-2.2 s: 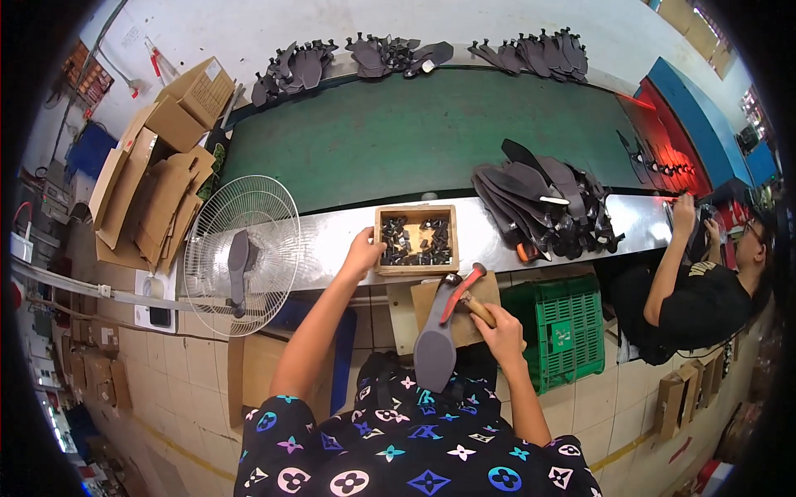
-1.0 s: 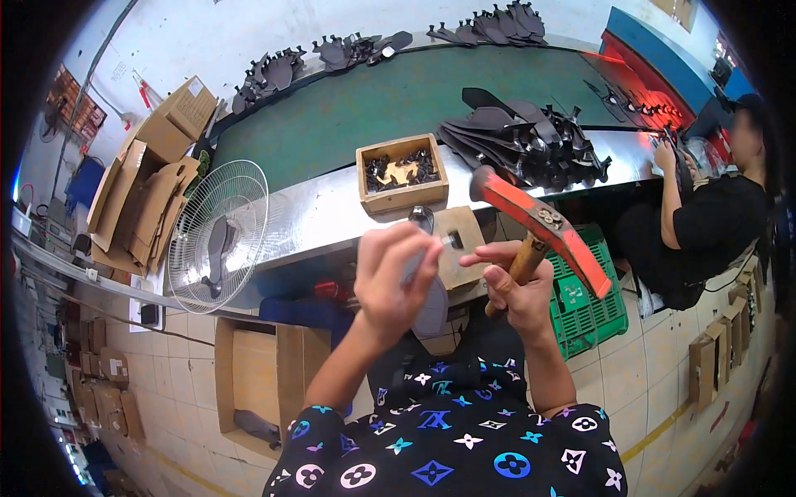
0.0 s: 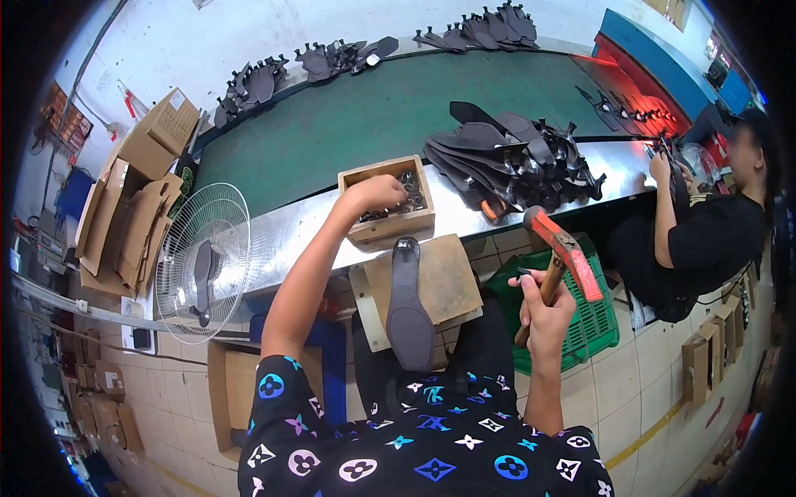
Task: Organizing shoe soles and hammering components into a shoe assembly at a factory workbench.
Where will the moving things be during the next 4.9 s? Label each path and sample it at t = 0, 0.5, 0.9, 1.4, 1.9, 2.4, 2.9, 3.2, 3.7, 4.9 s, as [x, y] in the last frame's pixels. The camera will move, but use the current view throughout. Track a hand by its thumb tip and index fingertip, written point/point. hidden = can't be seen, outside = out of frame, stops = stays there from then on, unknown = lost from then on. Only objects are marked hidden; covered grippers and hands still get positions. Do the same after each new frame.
red-headed hammer with wooden handle: [560, 257] [557, 262] [559, 259] [558, 262] [551, 262] [496, 268] [499, 284] [494, 286] [483, 270] [437, 236]
dark gray heeled shoe sole: [408, 307] [408, 307] [408, 307] [408, 307] [408, 307] [408, 307] [408, 307] [408, 307] [408, 307] [437, 321]
small black heel tip: [517, 280] [516, 286] [519, 283] [524, 285] [517, 287] [447, 301] [437, 314] [442, 315] [437, 306] [418, 263]
left hand: [399, 198]/[405, 200] [379, 194]/[392, 197] [366, 215]/[365, 222] [357, 208]/[358, 211] [366, 195]/[380, 188] [438, 310]/[443, 296] [422, 321]/[427, 311] [432, 317]/[431, 310] [429, 308]/[431, 301] [423, 271]/[416, 256]
right hand: [526, 278]/[527, 276] [527, 283]/[526, 281] [530, 280]/[529, 279] [532, 283]/[530, 281] [524, 288]/[523, 286] [464, 307]/[463, 301] [451, 324]/[447, 301] [453, 318]/[448, 306] [454, 312]/[449, 305] [431, 263]/[429, 250]

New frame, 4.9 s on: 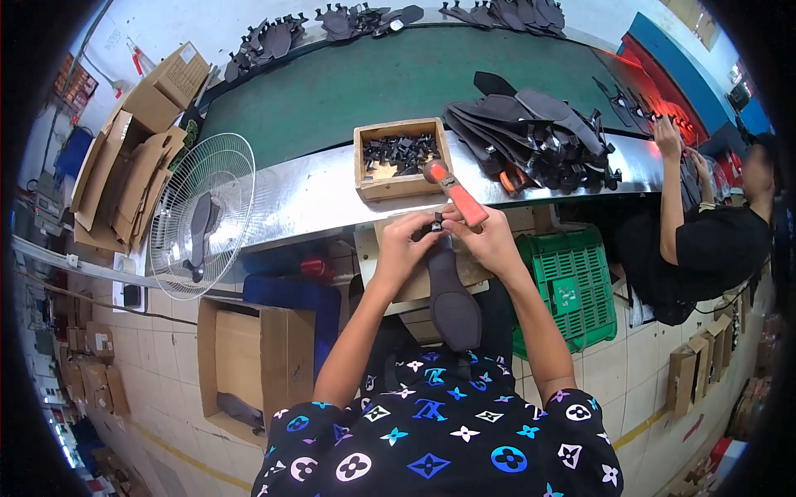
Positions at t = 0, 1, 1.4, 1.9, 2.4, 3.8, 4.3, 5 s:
red-headed hammer with wooden handle: [459, 200] [442, 218] [462, 239] [571, 269] [507, 257] [450, 254] stops
dark gray heeled shoe sole: [449, 288] [451, 292] [452, 293] [450, 290] [457, 291] [451, 384] [474, 308] [575, 291]
small black heel tip: [437, 225] hidden hidden [440, 227] [440, 227] [464, 330] [446, 252] hidden
left hand: [439, 235]/[434, 219] [433, 235]/[435, 221] [435, 234]/[439, 220] [440, 248]/[418, 190] [439, 250]/[435, 213] [462, 355]/[476, 366] [434, 285]/[410, 229] [413, 264]/[416, 240]
right hand: [450, 226]/[450, 213] [455, 235]/[454, 217] [469, 267]/[473, 243] [517, 294]/[513, 267] [480, 270]/[485, 252] [490, 320]/[447, 329] [504, 337]/[501, 323] [595, 123]/[605, 119]

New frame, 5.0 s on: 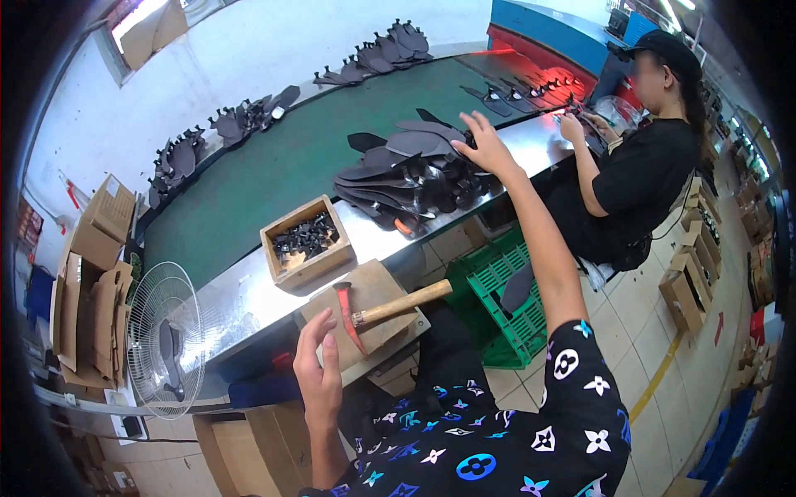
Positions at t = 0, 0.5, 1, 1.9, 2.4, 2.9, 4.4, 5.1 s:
dark gray heeled shoe sole: [519, 288] [519, 288] [519, 288] [519, 288] [519, 288] [519, 288] [605, 208] [208, 128]
bunch of dark gray heeled soles: [429, 139] [440, 68] [287, 349] [285, 448] [229, 448] [145, 356] [162, 359] [162, 359]
dark gray heeled shoe sole: hidden hidden hidden hidden hidden hidden [377, 139] [110, 322]
left hand: [329, 336]/[326, 315] [298, 334]/[301, 319] [259, 289]/[329, 251] [258, 407]/[263, 348] [205, 398]/[193, 399] [166, 406]/[162, 401] [400, 155]/[396, 152] [124, 338]/[116, 327]
right hand: [464, 133]/[474, 123] [477, 58]/[478, 70] [340, 310]/[348, 302] [319, 482]/[301, 451] [255, 457]/[249, 435] [131, 317]/[131, 297] [632, 202]/[620, 214] [327, 157]/[322, 167]

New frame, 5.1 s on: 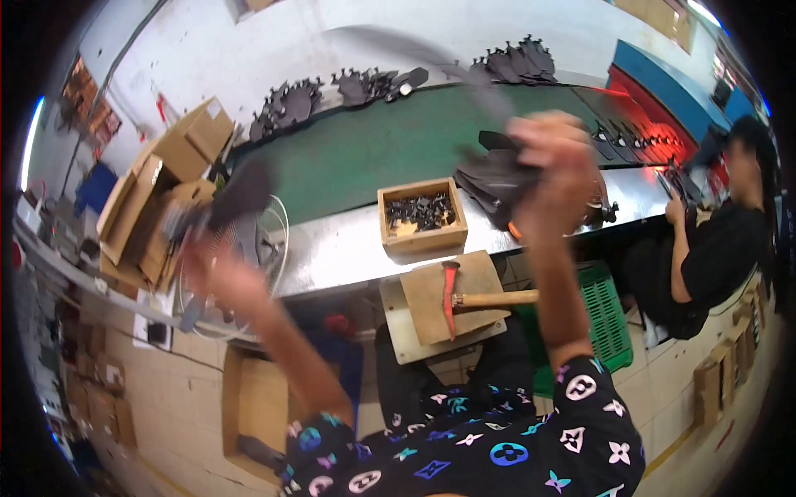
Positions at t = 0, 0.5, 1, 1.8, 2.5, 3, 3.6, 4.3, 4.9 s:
red-headed hammer with wooden handle: [466, 299] [466, 299] [573, 341] [572, 304] [570, 275] [553, 235] [512, 224] [452, 270] [501, 281]
dark gray heeled shoe sole: [448, 68] [257, 256] hidden hidden hidden hidden hidden hidden hidden
dark gray heeled shoe sole: [230, 205] [251, 360] [478, 306] [475, 317] [475, 317] [475, 317] [459, 319] [473, 334] [474, 332]
small black heel tip: hidden hidden hidden hidden hidden [483, 254] [464, 262] [462, 269] [461, 275]
left hand: [214, 235]/[208, 221] [189, 359]/[193, 333] [429, 263]/[426, 252] [420, 207]/[423, 198] [428, 206]/[427, 203] [475, 272]/[481, 261] [469, 263]/[462, 249] [459, 285]/[450, 272] [459, 284]/[460, 270]
right hand: [544, 144]/[528, 149] [361, 287]/[352, 236] [554, 358]/[559, 364] [545, 306]/[551, 325] [539, 281]/[535, 295] [511, 260]/[507, 253] [490, 267]/[487, 259] [472, 284]/[465, 270] [499, 311]/[501, 292]

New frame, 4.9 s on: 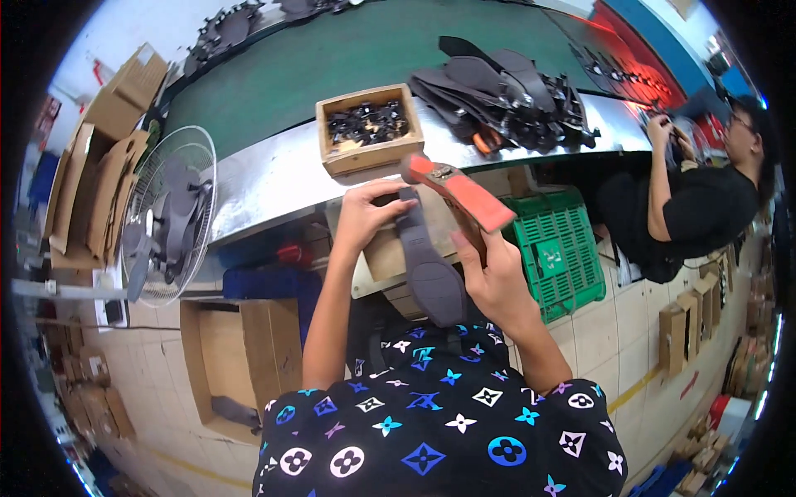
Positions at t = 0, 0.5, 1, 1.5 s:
red-headed hammer with wooden handle: [458, 203] [423, 203] [598, 246] [426, 187]
dark gray heeled shoe sole: [429, 263] [423, 264] [424, 262] [435, 327]
small black heel tip: [408, 195] [398, 194] [404, 196] [419, 244]
left hand: [407, 206]/[408, 190] [407, 212]/[364, 152] [408, 218]/[384, 162] [419, 267]/[422, 264]
right hand: [456, 239]/[458, 215] [451, 239]/[451, 215] [505, 247]/[502, 224] [457, 215]/[455, 186]

